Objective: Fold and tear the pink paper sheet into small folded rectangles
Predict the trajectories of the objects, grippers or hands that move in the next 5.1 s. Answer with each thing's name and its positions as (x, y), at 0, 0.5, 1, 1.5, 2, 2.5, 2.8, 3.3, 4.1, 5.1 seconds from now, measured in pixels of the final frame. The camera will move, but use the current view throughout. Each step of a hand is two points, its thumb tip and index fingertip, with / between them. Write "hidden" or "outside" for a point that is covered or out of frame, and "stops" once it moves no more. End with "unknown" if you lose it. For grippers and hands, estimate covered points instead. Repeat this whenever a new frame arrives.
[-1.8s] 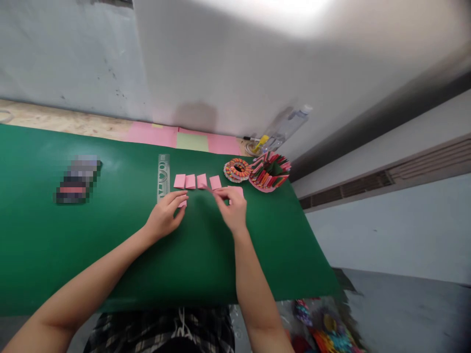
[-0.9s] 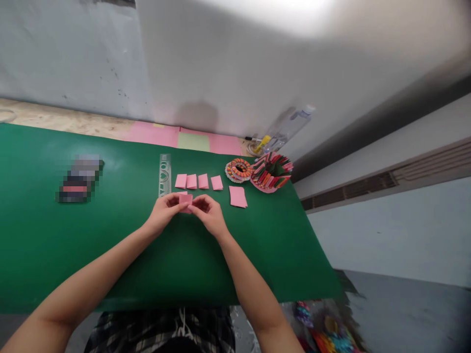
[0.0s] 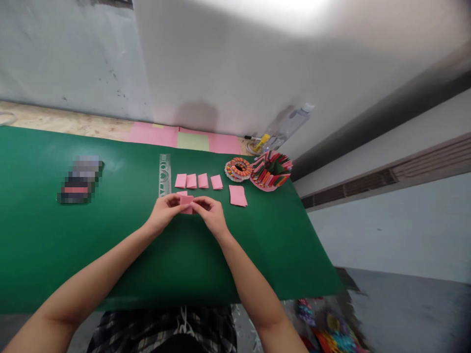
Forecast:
folded pink paper piece: (186, 204) (187, 206) (187, 206) (191, 205) (193, 210) (192, 213) (192, 214) (194, 214) (194, 204) (196, 199)
left hand: (191, 205)/(187, 200) (192, 208)/(189, 204) (191, 207)/(188, 203) (190, 205)/(183, 199) (193, 210)/(183, 198) (193, 211)/(183, 200) (194, 214)/(186, 203) (194, 211)/(188, 202) (192, 208)/(187, 199) (180, 206)/(184, 207)

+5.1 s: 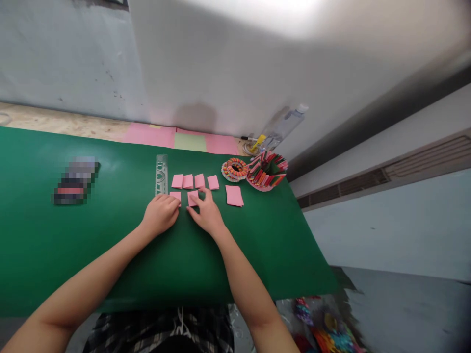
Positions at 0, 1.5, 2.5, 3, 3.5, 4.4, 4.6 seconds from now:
folded pink paper piece: hidden (218, 190) (182, 204) stops
left hand: (176, 207)/(181, 207) (180, 205)/(186, 199) (185, 202)/(182, 195) (184, 201)/(180, 196) (184, 201)/(180, 196) (186, 204)/(182, 199) (185, 204)/(181, 200)
right hand: (191, 206)/(190, 193) (226, 189)/(222, 189) (186, 204)/(188, 198) (185, 205)/(186, 203) stops

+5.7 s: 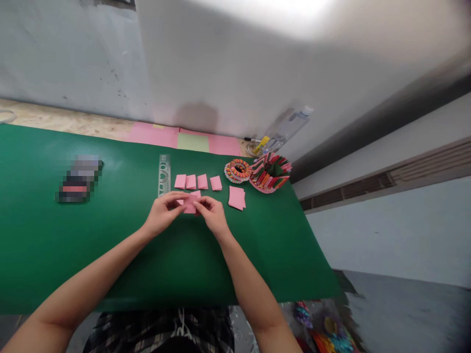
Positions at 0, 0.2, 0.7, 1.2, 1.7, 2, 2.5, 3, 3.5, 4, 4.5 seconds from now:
folded pink paper piece: (190, 204) (191, 204) (209, 192) (198, 200) (208, 195) (207, 197) (202, 198) stops
left hand: (187, 205)/(190, 197) (188, 208)/(191, 196) (186, 210)/(193, 195) (188, 214)/(196, 208) (189, 217)/(198, 207) (190, 218)/(198, 210) (190, 218)/(195, 213) (192, 221)/(201, 212) stops
right hand: (194, 202)/(195, 205) (194, 202)/(195, 203) (213, 192)/(213, 194) (200, 197)/(200, 198) (213, 192)/(210, 193) (211, 195)/(208, 196) (206, 195)/(205, 195) (235, 207)/(233, 193) (238, 202)/(231, 200) (235, 202)/(234, 203) (234, 202)/(235, 204)

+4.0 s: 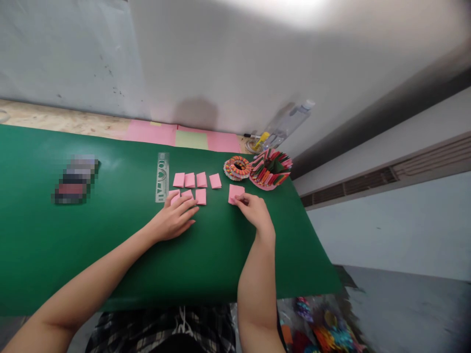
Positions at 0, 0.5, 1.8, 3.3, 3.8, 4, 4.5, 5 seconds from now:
folded pink paper piece: (236, 194) (237, 194) (187, 201) (184, 205) (184, 205) (186, 206) stops
left hand: (192, 219)/(200, 210) (193, 219)/(200, 210) (191, 207)/(190, 197) (190, 205)/(186, 201) (189, 206)/(186, 201) (190, 207)/(184, 201) (186, 204)/(181, 196) (186, 205)/(181, 190)
right hand: (235, 200)/(234, 201) (234, 200)/(235, 202) (191, 204)/(191, 203) (188, 207)/(189, 203) (188, 207)/(189, 204) (189, 207)/(191, 204) (191, 205)/(195, 203) (192, 205)/(196, 203)

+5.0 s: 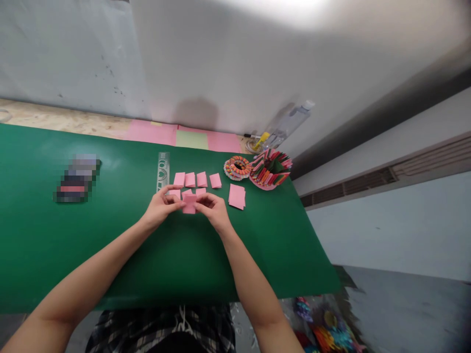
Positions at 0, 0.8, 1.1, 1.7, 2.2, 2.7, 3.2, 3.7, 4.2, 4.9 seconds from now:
folded pink paper piece: (189, 204) (191, 215) (191, 215) (193, 214) (193, 212) (222, 199) (216, 197) (212, 196) (213, 196) (212, 188)
left hand: (187, 204)/(182, 189) (191, 213)/(185, 182) (190, 213)/(186, 185) (192, 212)/(192, 196) (192, 213)/(189, 202) (187, 205)/(183, 197) (177, 199)/(179, 191) (176, 202)/(178, 187) (174, 198)/(174, 173) (174, 198)/(172, 174)
right hand: (192, 204)/(196, 202) (186, 210)/(188, 209) (187, 206)/(187, 207) (190, 203)/(188, 208) (194, 197)/(193, 204) (218, 188)/(222, 191) (218, 197)/(214, 191) (204, 200)/(201, 187) (190, 214)/(188, 190) (179, 211)/(187, 186)

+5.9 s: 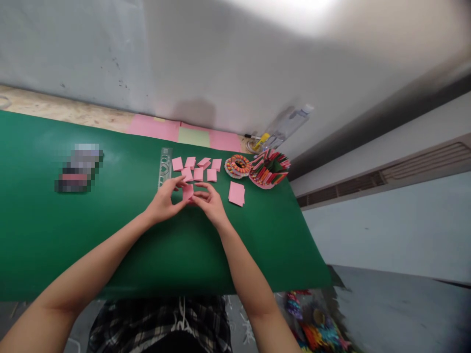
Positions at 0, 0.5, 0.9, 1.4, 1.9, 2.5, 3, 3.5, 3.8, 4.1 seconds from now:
clear plastic stencil ruler: (166, 173) (166, 173) (165, 172) (166, 186) (191, 220) (195, 217) (192, 215) (188, 212) (189, 208) (186, 207)
folded pink paper piece: (188, 193) (197, 194) (192, 198) (193, 198) (205, 200) (205, 198) (201, 199) (197, 202) (195, 202) (192, 203)
left hand: (187, 199)/(187, 176) (177, 202)/(180, 177) (170, 193)/(169, 178) (171, 210)/(169, 186) (210, 260)/(202, 220) (217, 248)/(207, 230) (206, 247)/(201, 227) (196, 244)/(198, 222) (197, 244)/(203, 216) (183, 229)/(196, 198)
right hand: (192, 197)/(195, 186) (199, 195)/(196, 191) (197, 198)/(191, 196) (198, 198)/(192, 197) (208, 196)/(208, 196) (208, 197)/(207, 192) (203, 199)/(203, 195) (196, 208)/(190, 203) (201, 205)/(191, 203) (198, 203)/(191, 197)

